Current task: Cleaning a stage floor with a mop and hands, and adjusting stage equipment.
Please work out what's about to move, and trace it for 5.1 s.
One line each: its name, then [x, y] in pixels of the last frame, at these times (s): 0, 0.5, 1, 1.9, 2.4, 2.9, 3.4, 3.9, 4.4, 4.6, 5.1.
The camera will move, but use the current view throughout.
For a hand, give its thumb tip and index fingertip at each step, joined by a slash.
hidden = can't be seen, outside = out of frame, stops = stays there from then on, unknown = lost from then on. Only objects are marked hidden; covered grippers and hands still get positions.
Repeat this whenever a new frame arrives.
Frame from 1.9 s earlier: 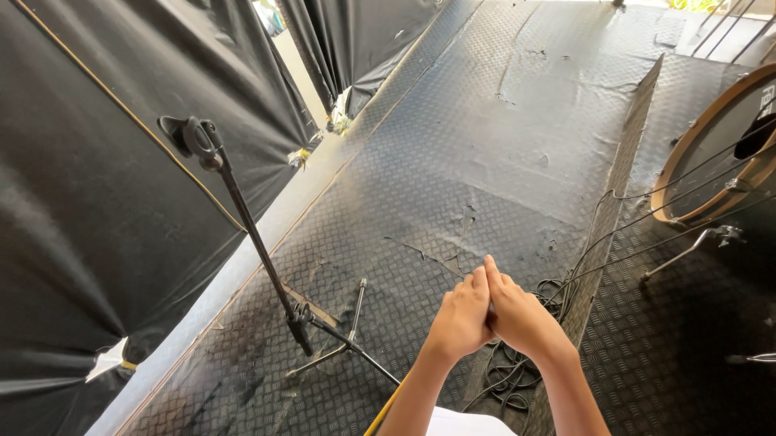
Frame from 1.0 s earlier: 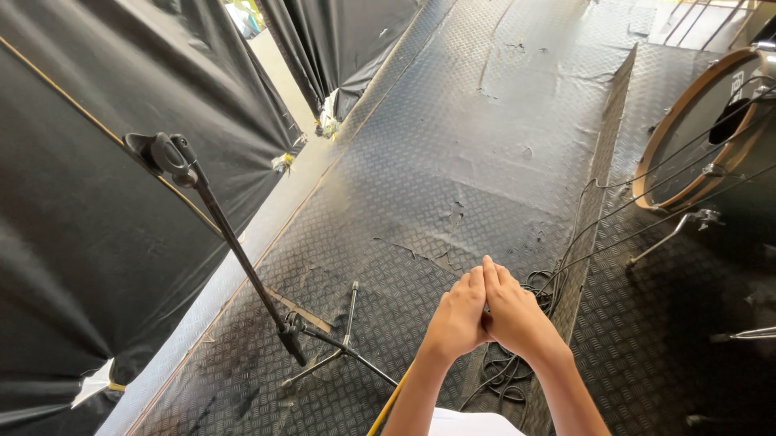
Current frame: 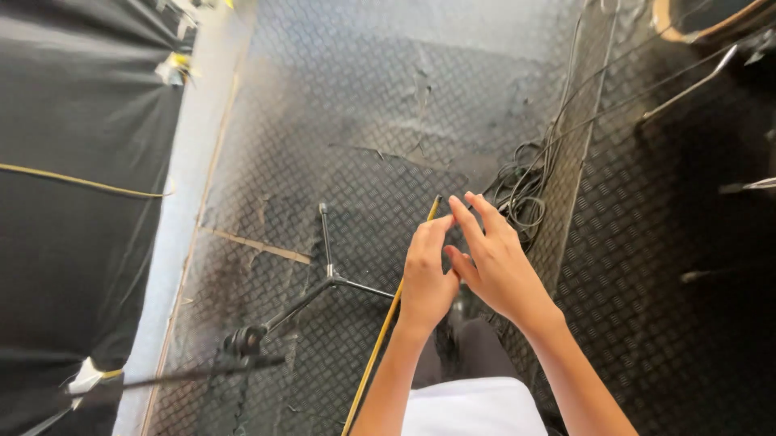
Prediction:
string mop with yellow handle and green head clamp: [373, 357] [373, 357] [373, 357] [408, 320] [378, 350] [359, 400] outside outside outside outside outside
left hand: [462, 256]/[453, 217] [431, 200]/[429, 184] [438, 207]/[432, 192] [438, 202]/[438, 194] [424, 212]/[419, 199] [405, 332]/[393, 318] outside outside outside outside outside
right hand: [451, 253]/[456, 201] [432, 195]/[432, 178] [442, 210]/[438, 193] [438, 202]/[436, 188] [421, 207]/[416, 194] [389, 343]/[384, 325] outside outside outside outside outside

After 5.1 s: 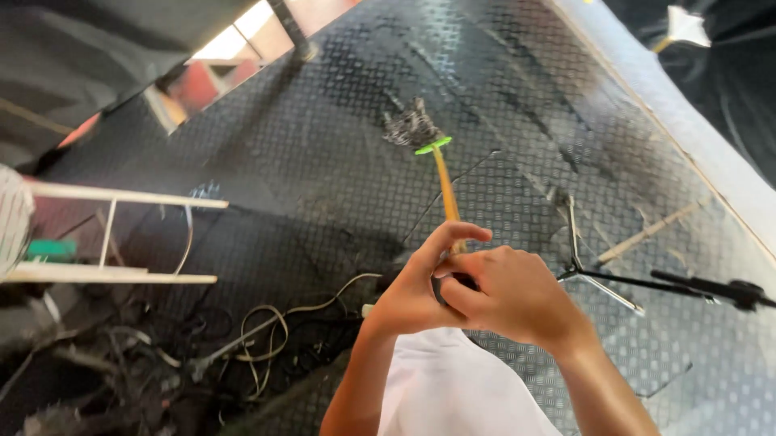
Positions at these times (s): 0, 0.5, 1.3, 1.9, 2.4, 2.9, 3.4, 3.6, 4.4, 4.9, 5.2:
string mop with yellow handle and green head clamp: [447, 194] [420, 222] outside outside [406, 350] [332, 304] [334, 339] [354, 360] outside [367, 382] [283, 320]
left hand: [481, 319]/[483, 239] [448, 311]/[408, 246] outside/[596, 435] outside [474, 366]/[486, 350] [392, 324]/[413, 309] [395, 356]/[402, 335] [412, 373]/[416, 348] outside [452, 431]/[435, 411] [341, 367]/[332, 345]
right hand: [448, 290]/[436, 291] [403, 300]/[406, 304] outside outside [507, 430]/[509, 419] [409, 376]/[417, 360] [430, 411]/[423, 396] [467, 434]/[449, 409] outside outside [363, 370]/[361, 366]

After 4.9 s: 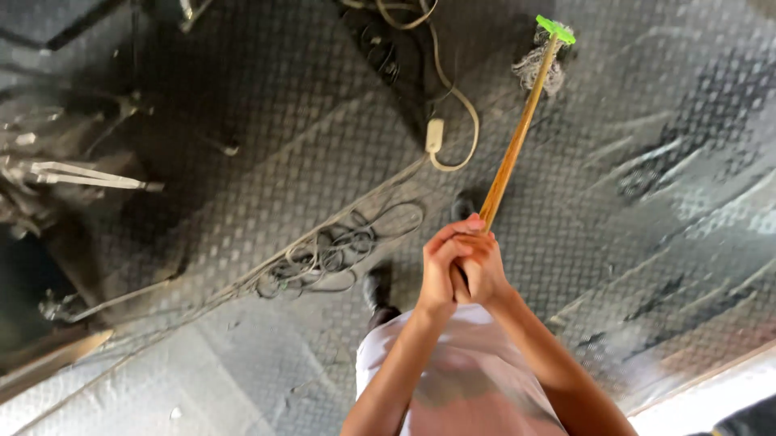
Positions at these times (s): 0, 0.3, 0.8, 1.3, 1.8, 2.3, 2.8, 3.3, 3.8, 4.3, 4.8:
string mop with yellow handle and green head clamp: [515, 143] [619, 12] [578, 67] [389, 265] [441, 173] outside [620, 22] [501, 251] [520, 261] [663, 82] [733, 88]
left hand: [463, 246]/[480, 227] [549, 108]/[569, 93] [507, 162]/[526, 146] [331, 364]/[350, 327] [399, 276]/[415, 274] [547, 83]/[562, 68] [560, 138]/[572, 126] [437, 347]/[457, 331] [456, 339]/[472, 331] [591, 185]/[601, 177] [654, 184]/[649, 154]
right hand: [453, 266]/[451, 258] [534, 138]/[537, 135] [488, 189]/[481, 188] [319, 379]/[317, 373] [385, 295]/[384, 292] [506, 137]/[501, 133] [539, 162]/[538, 163] [427, 360]/[427, 358] [441, 354]/[448, 355] [572, 209]/[573, 205] [632, 216]/[635, 208]

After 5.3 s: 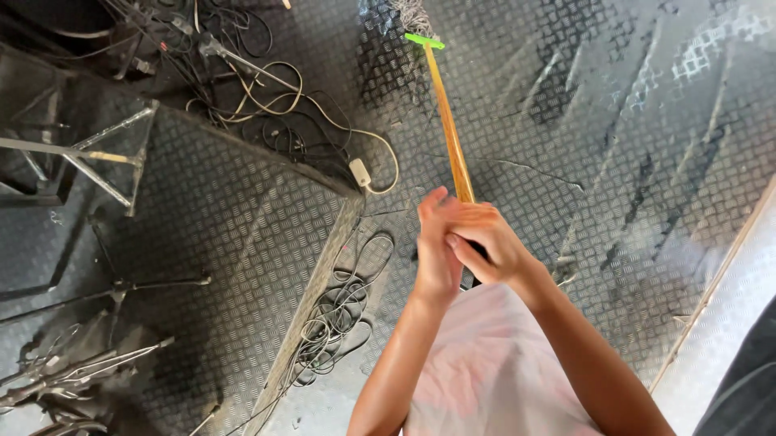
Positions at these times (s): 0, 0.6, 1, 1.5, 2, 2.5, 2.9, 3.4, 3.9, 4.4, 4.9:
string mop with yellow handle and green head clamp: [450, 127] outside outside outside outside outside outside [752, 63] outside outside outside
left hand: [441, 206]/[449, 187] [635, 60]/[676, 62] [733, 37]/[748, 48] outside outside outside outside outside outside outside outside
right hand: [456, 248]/[461, 245] [714, 76]/[717, 66] outside outside outside outside outside outside outside outside outside

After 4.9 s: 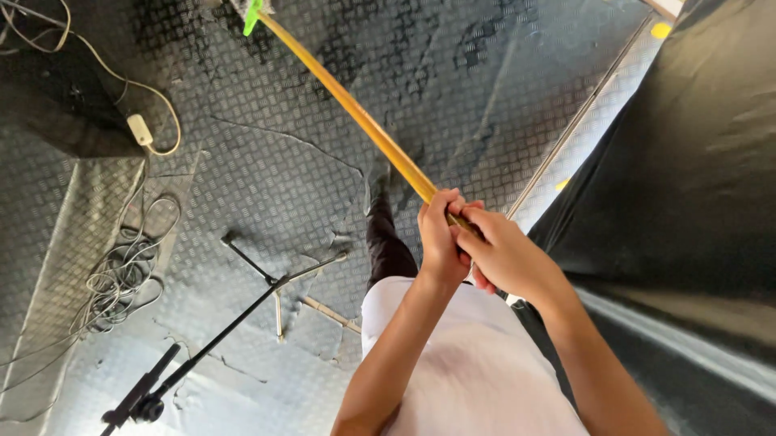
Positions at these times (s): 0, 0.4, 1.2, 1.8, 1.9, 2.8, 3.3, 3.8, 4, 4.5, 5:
string mop with yellow handle and green head clamp: [360, 116] [379, 91] outside [224, 49] [251, 100] [169, 104] [73, 48] [114, 100] [180, 162] [244, 221] [112, 135]
left hand: [450, 191]/[449, 208] [460, 154]/[462, 174] outside [309, 104]/[317, 119] [334, 148]/[339, 163] [276, 150]/[282, 163] [171, 96]/[178, 109] [210, 138]/[216, 148] [271, 189]/[277, 201] [333, 244]/[339, 258] [212, 157]/[225, 172]
right hand: [455, 230]/[450, 237] [456, 189]/[459, 210] outside [305, 129]/[318, 146] [332, 174]/[342, 184] [254, 173]/[271, 184] [139, 112]/[167, 124] [195, 163]/[217, 175] [256, 217]/[274, 227] [326, 290]/[339, 291] [190, 185]/[214, 196]

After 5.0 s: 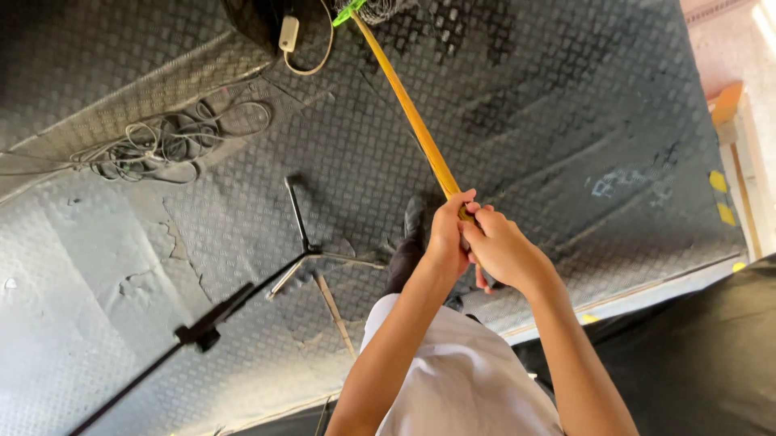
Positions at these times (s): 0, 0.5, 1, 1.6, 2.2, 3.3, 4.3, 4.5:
string mop with yellow handle and green head clamp: [412, 116] [359, 28] [395, 143] [398, 274] [331, 93] [494, 303] [522, 84] [529, 77]
left hand: [468, 191]/[471, 211] [404, 102]/[408, 120] [450, 218]/[451, 233] [451, 319]/[452, 336] [400, 157]/[405, 172] [528, 355]/[526, 370] [545, 161]/[545, 175] [559, 157]/[563, 174]
right hand: [465, 220]/[468, 237] [397, 121]/[405, 137] [449, 253]/[450, 259] [454, 374]/[456, 378] [393, 179]/[400, 196] [541, 415]/[535, 418] [581, 182]/[569, 196] [592, 180]/[580, 195]

